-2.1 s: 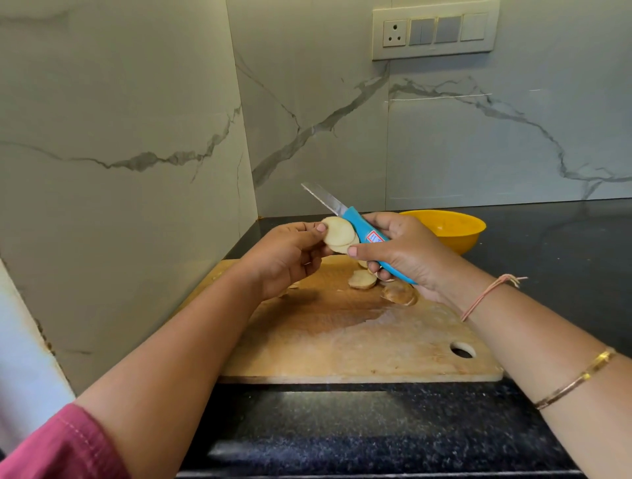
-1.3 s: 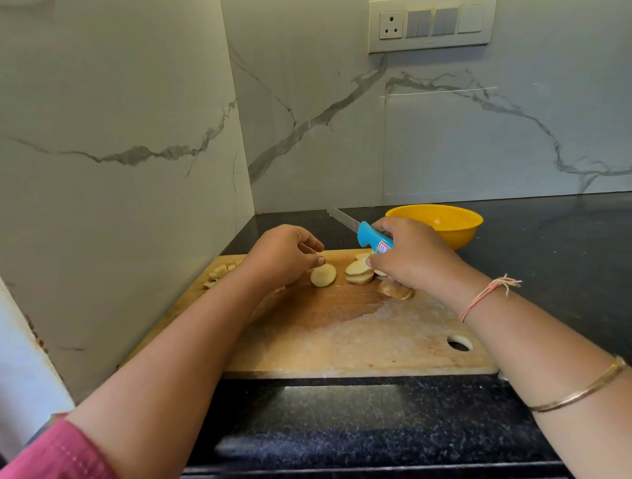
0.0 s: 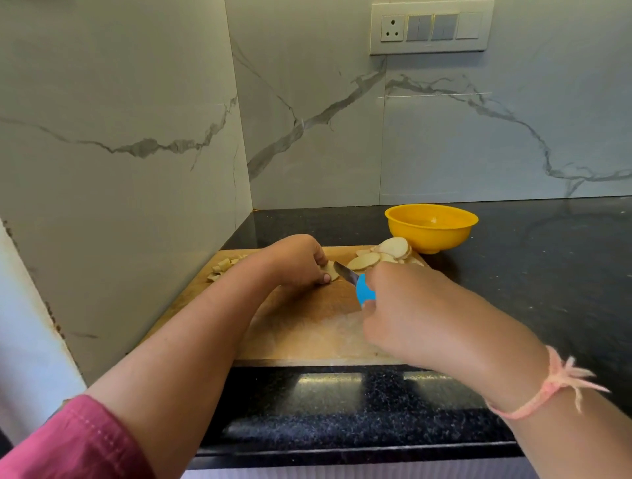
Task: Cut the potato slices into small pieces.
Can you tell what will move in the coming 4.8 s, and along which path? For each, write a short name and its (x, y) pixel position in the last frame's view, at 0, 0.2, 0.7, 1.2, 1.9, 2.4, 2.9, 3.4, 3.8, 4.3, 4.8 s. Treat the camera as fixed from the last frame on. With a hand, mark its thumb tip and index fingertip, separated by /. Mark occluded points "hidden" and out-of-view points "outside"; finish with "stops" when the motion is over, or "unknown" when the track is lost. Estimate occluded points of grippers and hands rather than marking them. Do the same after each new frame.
blue-handled knife: (364, 287) (384, 297) (347, 273) (381, 308) (354, 288) (390, 288) (366, 278) (376, 284) (375, 274) (359, 279) (353, 284)
left hand: (330, 273)/(328, 268) (327, 273)/(327, 265) (321, 273)/(325, 260) (320, 275)/(320, 257) (321, 273)/(308, 224) (314, 269)/(330, 245) (318, 270)/(328, 258) (326, 266)/(330, 253) (328, 269)/(326, 262) (316, 265)/(314, 259) (319, 264)/(316, 264)
right hand: (354, 301)/(355, 296) (372, 305)/(377, 305) (340, 283)/(351, 286) (364, 302)/(378, 311) (344, 300)/(343, 292) (376, 294)/(371, 276) (361, 283)/(356, 269) (368, 283)/(364, 269) (368, 273)/(366, 258) (353, 278)/(349, 259) (345, 295)/(351, 295)

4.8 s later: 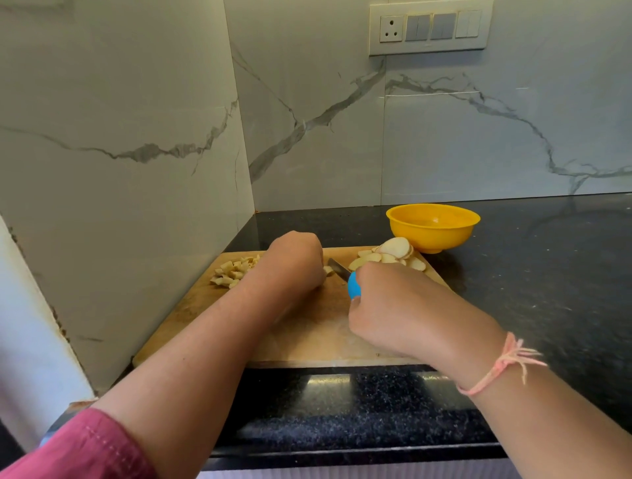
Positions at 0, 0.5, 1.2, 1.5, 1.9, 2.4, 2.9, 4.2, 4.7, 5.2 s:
blue-handled knife: (354, 285) (353, 282) (363, 285) (338, 281) (362, 304) (339, 290) (324, 286) (373, 282) (382, 279) (388, 278)
round potato slice: (328, 271) (327, 271) (325, 271) (320, 272) (327, 271) (320, 273) (314, 276) (323, 272) (326, 267) (317, 277)
left hand: (321, 265)/(317, 266) (318, 265)/(317, 269) (313, 267)/(318, 266) (314, 268)/(310, 242) (310, 266)/(308, 243) (304, 266)/(298, 237) (307, 265)/(299, 238) (295, 256)/(305, 251) (342, 269)/(341, 263) (324, 254)/(328, 252)
right hand: (346, 297)/(352, 296) (343, 290)/(345, 282) (351, 292)/(346, 270) (331, 292)/(343, 300) (351, 312)/(344, 295) (330, 297)/(334, 300) (319, 295)/(330, 303) (363, 288)/(364, 284) (378, 277)/(376, 265) (385, 277)/(383, 261)

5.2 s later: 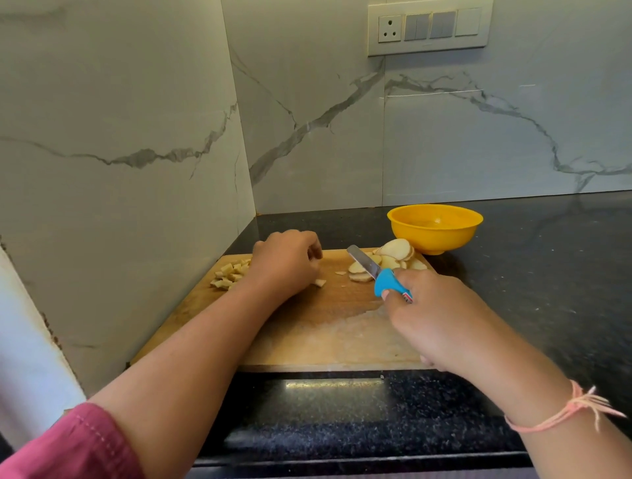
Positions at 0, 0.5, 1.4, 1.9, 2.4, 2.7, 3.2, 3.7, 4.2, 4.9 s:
blue-handled knife: (386, 281) (389, 281) (388, 278) (407, 269) (405, 270) (394, 278) (371, 282) (350, 276) (372, 299) (339, 273)
round potato slice: (361, 267) (361, 267) (361, 267) (361, 267) (339, 254) (318, 271) (323, 271) stops
left hand: (322, 257)/(327, 255) (330, 263)/(327, 260) (311, 262)/(310, 261) (352, 251)/(344, 244) (351, 256)/(332, 240) (322, 250)/(309, 256) (327, 274)/(318, 265) (328, 271)/(314, 261) (325, 272)/(313, 264) (322, 272)/(313, 264)
right hand: (383, 280)/(381, 263) (390, 279)/(383, 263) (394, 278)/(385, 256) (410, 268)/(409, 255) (409, 269)/(399, 253) (400, 277)/(390, 262) (366, 283)/(363, 263) (345, 284)/(345, 281) (361, 308)/(358, 291) (342, 281)/(342, 279)

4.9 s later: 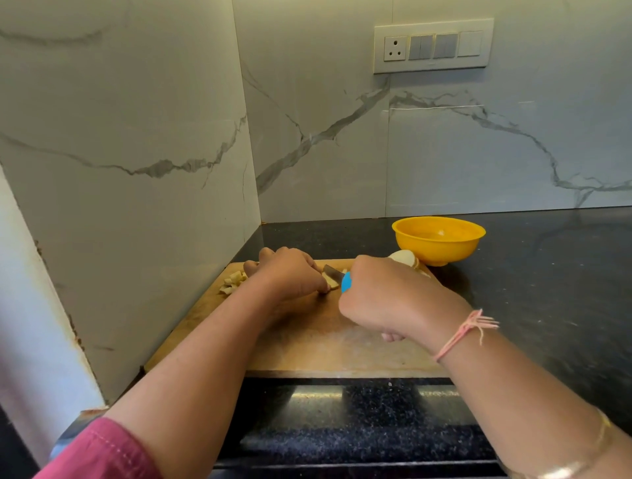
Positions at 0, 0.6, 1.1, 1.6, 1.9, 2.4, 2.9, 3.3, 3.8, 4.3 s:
blue-handled knife: (347, 282) (361, 288) (351, 296) (387, 291) (367, 283) (382, 280) (375, 284) (371, 285) (357, 286) (364, 288)
left hand: (328, 281)/(319, 273) (316, 273)/(314, 259) (317, 273)/(311, 252) (322, 278)/(334, 257) (326, 279)/(341, 256) (337, 279)/(330, 273) (330, 282)/(326, 266) (334, 279)/(327, 271) (333, 276)/(325, 273) (326, 276)/(321, 277)
right hand: (349, 290)/(349, 288) (355, 296)/(353, 290) (344, 308)/(348, 307) (385, 298)/(380, 289) (366, 285)/(363, 265) (378, 284)/(377, 273) (368, 284)/(369, 272) (365, 285)/(366, 271) (359, 294)/(359, 286) (361, 295)/(360, 292)

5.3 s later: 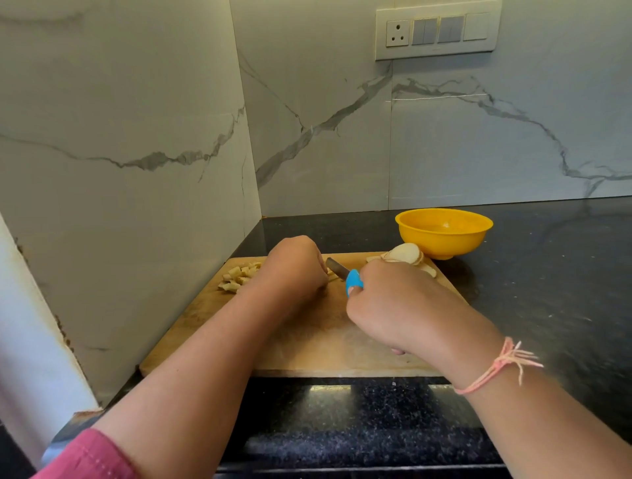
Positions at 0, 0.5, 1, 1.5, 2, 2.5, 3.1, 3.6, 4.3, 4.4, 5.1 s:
blue-handled knife: (354, 281) (368, 301) (354, 282) (347, 294) (394, 286) (390, 286) (407, 274) (410, 273) (401, 279) (395, 285) (368, 283)
round potato slice: (368, 278) (368, 278) (368, 278) (368, 278) (368, 278) (368, 278) (368, 278) (374, 279) (337, 277) stops
left hand: (323, 272)/(318, 269) (325, 269)/(322, 269) (320, 277)/(318, 257) (318, 272)/(315, 247) (318, 268)/(329, 246) (325, 267)/(324, 268) (323, 248)/(321, 245) (371, 284)/(376, 260) (333, 267)/(335, 257) (333, 271)/(338, 268) (338, 275)/(335, 279)
right hand: (351, 288)/(361, 301) (364, 314)/(359, 295) (352, 290)/(354, 295) (343, 308)/(348, 307) (400, 287)/(385, 269) (394, 286)/(388, 271) (415, 273)/(402, 265) (419, 269)/(407, 259) (407, 276)/(395, 265) (399, 281)/(391, 267) (367, 287)/(364, 271)

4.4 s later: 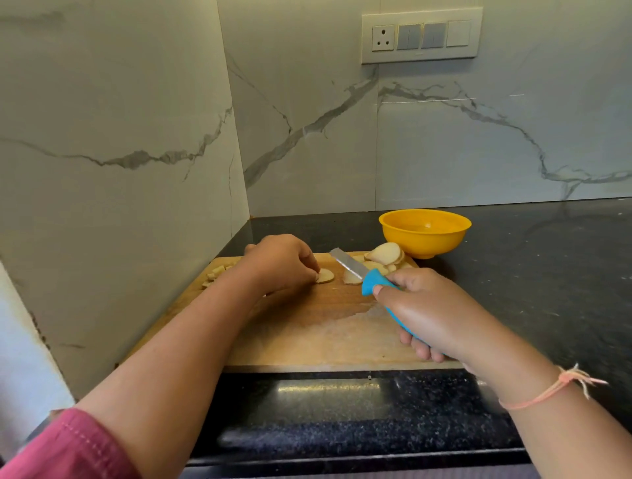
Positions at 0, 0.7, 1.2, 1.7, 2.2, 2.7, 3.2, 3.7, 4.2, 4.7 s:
blue-handled knife: (374, 282) (348, 281) (376, 276) (366, 289) (374, 280) (367, 283) (361, 283) (358, 269) (368, 262) (348, 273)
round potato slice: (323, 276) (323, 278) (323, 276) (325, 278) (321, 277) (316, 275) (308, 277) (309, 276) (311, 272) (312, 271)
left hand: (317, 269)/(321, 267) (322, 274)/(318, 277) (316, 275)/(320, 275) (317, 274)/(326, 271) (315, 276)/(320, 264) (319, 274)/(309, 270) (297, 276)/(313, 267) (299, 279)/(307, 257) (302, 262)/(316, 223) (299, 261)/(297, 227)
right hand: (378, 278)/(371, 265) (347, 284)/(346, 269) (380, 282)/(372, 271) (360, 297)/(358, 279) (368, 284)/(364, 261) (362, 282)/(361, 267) (356, 280)/(353, 258) (360, 266)/(350, 246) (369, 256)/(363, 243) (345, 267)/(342, 248)

